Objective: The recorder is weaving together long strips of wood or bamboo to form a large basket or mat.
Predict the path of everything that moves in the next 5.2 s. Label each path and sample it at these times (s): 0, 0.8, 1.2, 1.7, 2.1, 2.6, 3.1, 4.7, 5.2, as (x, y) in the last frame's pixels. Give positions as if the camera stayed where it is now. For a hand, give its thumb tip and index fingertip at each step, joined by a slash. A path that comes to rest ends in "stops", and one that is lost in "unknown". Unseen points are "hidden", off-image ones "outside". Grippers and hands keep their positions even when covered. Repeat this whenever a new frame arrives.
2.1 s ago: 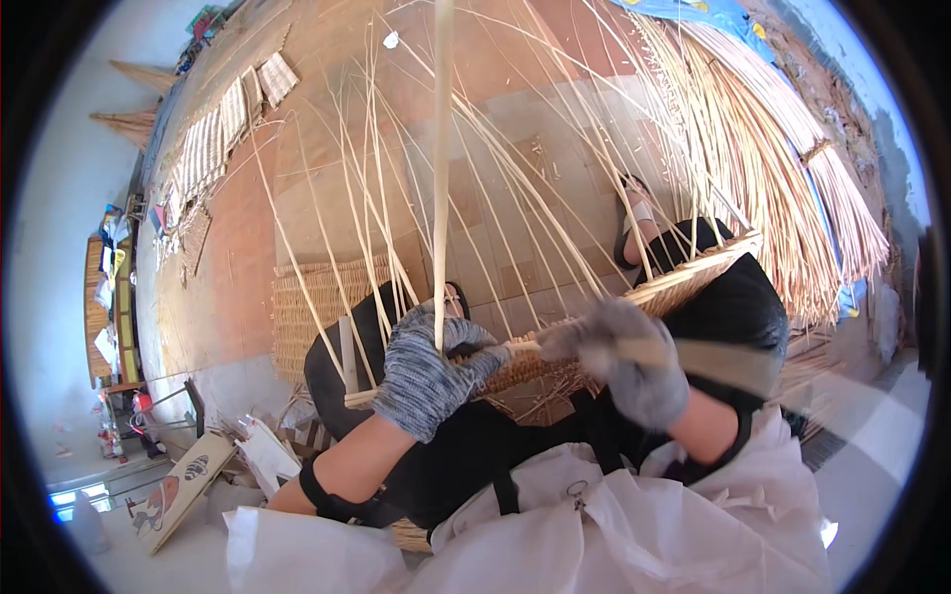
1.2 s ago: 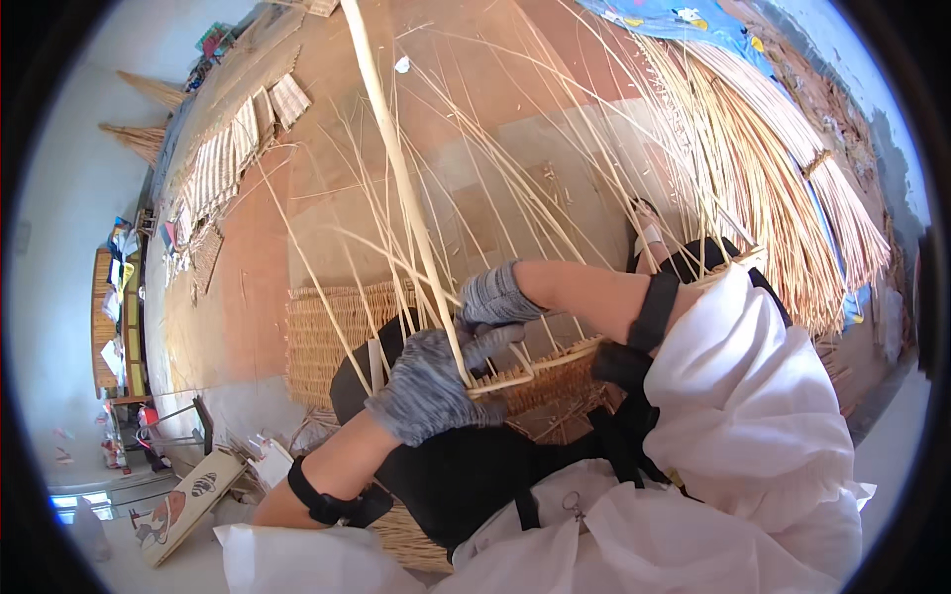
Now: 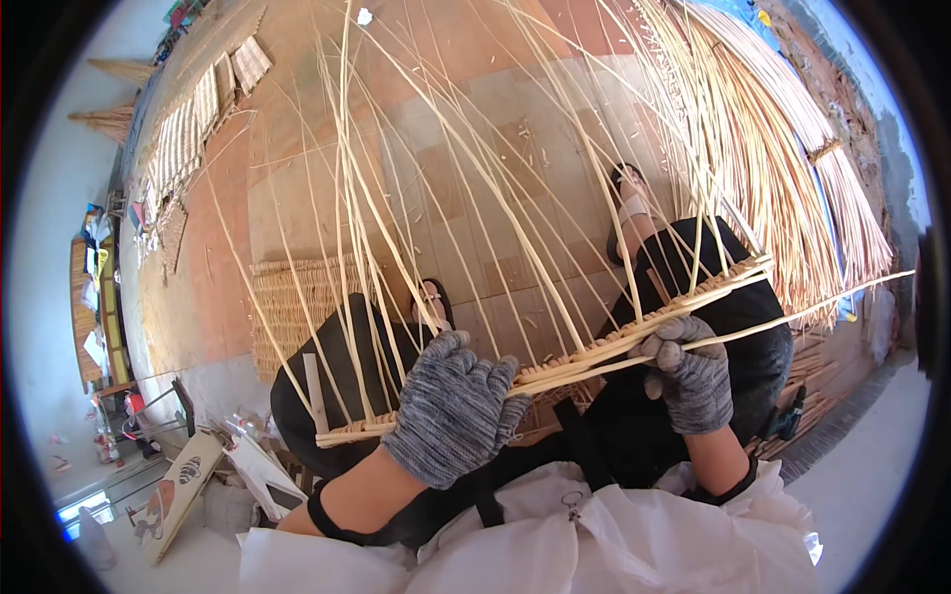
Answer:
woven wicker basket with upright stakes: (553, 377) (550, 370) (550, 375) (547, 373) (551, 371) (538, 376) (518, 409) (545, 368) (536, 362)
long pale willow strip: (728, 337) (673, 479) (452, 242) (502, 185) (533, 180) hidden hidden hidden hidden
thick kinked willow strip: hidden hidden hidden hidden hidden hidden hidden (347, 112) (319, 135)
long curved willow strip: hidden hidden hidden hidden hidden hidden (409, 212) (585, 476) (498, 491)
left hand: (512, 402)/(505, 364) (527, 377)/(508, 359) (538, 377)/(521, 338) (531, 357)/(528, 329) (522, 358)/(523, 335) (512, 363)/(514, 340) (531, 405)/(533, 370) (474, 367)/(429, 335) (450, 391)/(419, 311)
right hand: (668, 352)/(664, 332) (588, 463)/(574, 451) (476, 287)/(494, 302) (526, 227)/(528, 231) (573, 142)/(578, 142) (621, 270)/(645, 265) (436, 257)/(432, 271) (643, 486)/(618, 472) (827, 398)/(823, 392)

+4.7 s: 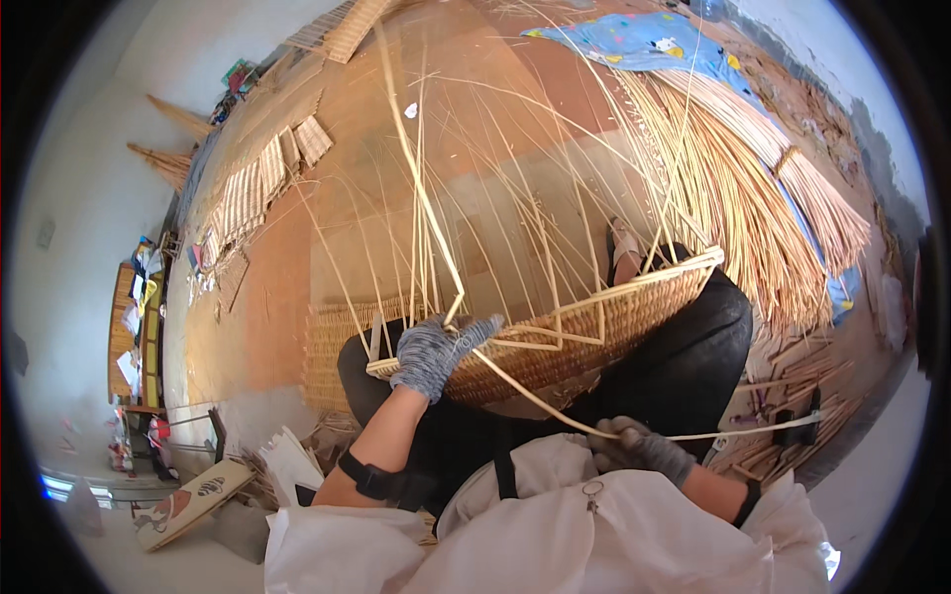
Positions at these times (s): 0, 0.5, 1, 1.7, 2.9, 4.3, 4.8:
woven wicker basket with upright stakes: (550, 349) (543, 348) (559, 340) (553, 345) (555, 350) (503, 354) (529, 341)
thick kinked willow strip: (416, 171) (398, 183) (448, 167) (452, 183) (450, 179) (478, 194) (550, 166)
long curved willow strip: (587, 428) (515, 465) (510, 456) (506, 456) (492, 464) (457, 460) (696, 237)
thin willow strip: hidden (851, 336) (591, 363) (595, 391) (646, 364) (577, 338) hidden
left hand: (495, 338)/(463, 331) (477, 367)/(457, 310) (482, 374)/(460, 305) (483, 380)/(469, 336) (475, 383)/(463, 299) (459, 395)/(469, 313) (501, 348)/(484, 320)
right hand: (640, 431)/(617, 425) (834, 375)/(829, 371) (625, 387)/(615, 369) (647, 401)/(641, 395) (746, 468)/(755, 437) (498, 212)/(506, 210) outside

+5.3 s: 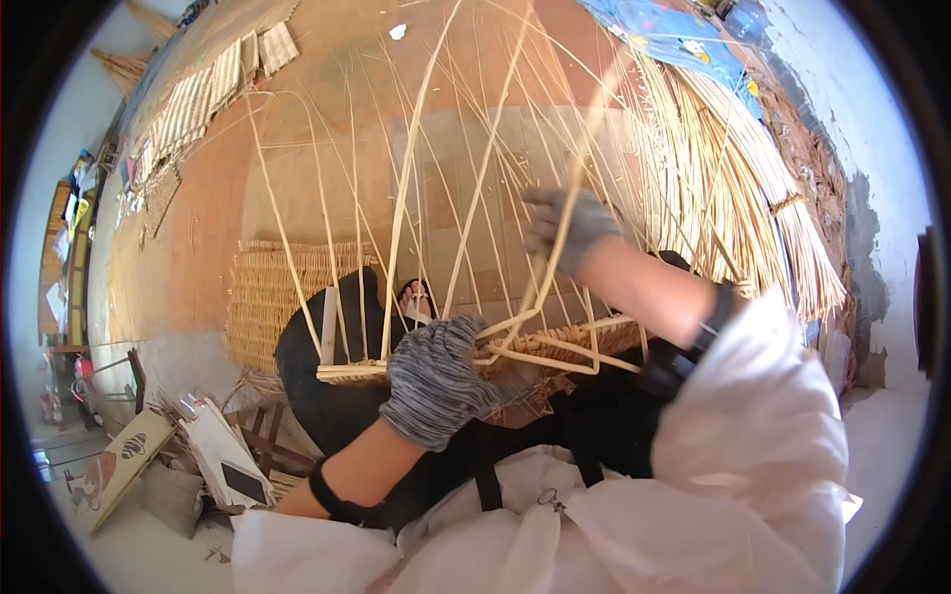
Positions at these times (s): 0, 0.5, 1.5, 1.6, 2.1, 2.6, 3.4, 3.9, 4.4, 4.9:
woven wicker basket with upright stakes: (513, 371) (504, 373) (549, 364) (544, 360) (555, 359) (556, 358) (553, 356) (551, 356) (549, 356) (558, 359)
thick kinked willow strip: (576, 178) (531, 158) (663, 230) (714, 250) (520, 471) (495, 490) (525, 491) (524, 487) (512, 487) (506, 486)
long curved willow strip: (487, 163) (421, 204) hidden hidden hidden hidden hidden hidden hidden hidden
thin flexible willow strip: hidden hidden hidden hidden (747, 439) (549, 353) (623, 422) (624, 359) (572, 339) (562, 333)
left hand: (516, 377)/(471, 320) (488, 374)/(456, 354) (538, 363)/(509, 330) (518, 368)/(489, 341) (476, 400)/(471, 329) (480, 425)/(446, 300) (497, 419)/(463, 306) (497, 417)/(471, 319) (489, 418)/(476, 322) (489, 419)/(443, 296)
right hand: (547, 194)/(526, 195) (432, 248)/(425, 269) (696, 187)/(689, 176) (781, 208)/(769, 192) (770, 393)/(764, 386) (568, 397)/(571, 357) (721, 465)/(719, 460) (719, 466)/(716, 461) (632, 384)/(624, 379) (686, 393)/(713, 332)

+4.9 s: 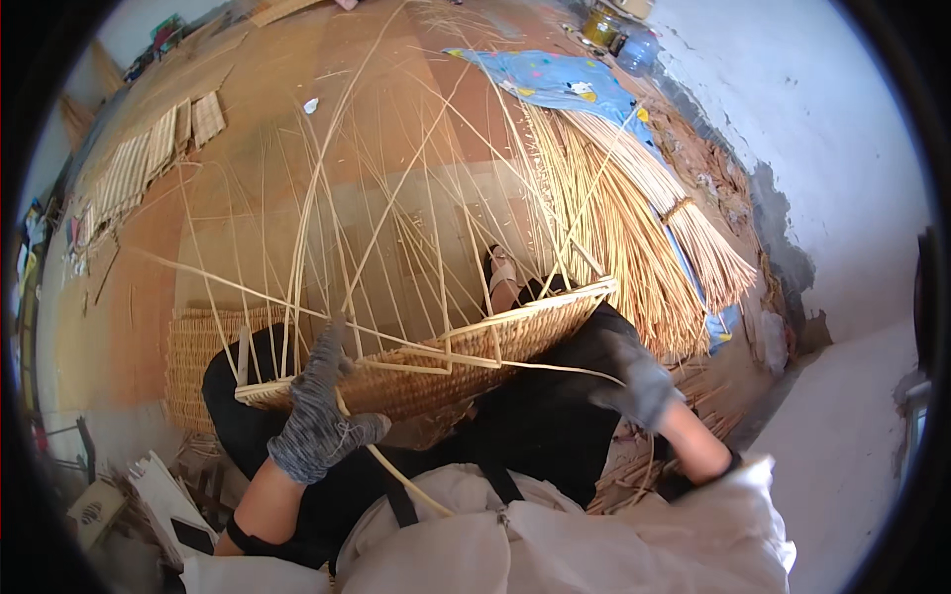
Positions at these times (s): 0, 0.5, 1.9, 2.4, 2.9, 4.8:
woven wicker basket with upright stakes: (443, 368) (430, 371) (391, 376) (421, 389) (420, 374) (402, 370)
thick kinked willow strip: (416, 490) (406, 518) (521, 192) (384, 223) (292, 227) hidden
thin flexible willow strip: (461, 358) (434, 327) hidden hidden hidden hidden
left hand: (390, 428)/(339, 324) (373, 442)/(343, 317) (445, 365)/(394, 329) (405, 393)/(391, 367) (447, 388)/(432, 349) (325, 387)/(306, 378)
right hand: (593, 392)/(608, 332) (615, 449)/(609, 434) (489, 245)/(486, 246) (411, 259)/(404, 260) (373, 313)/(384, 281) (316, 345)/(317, 335)

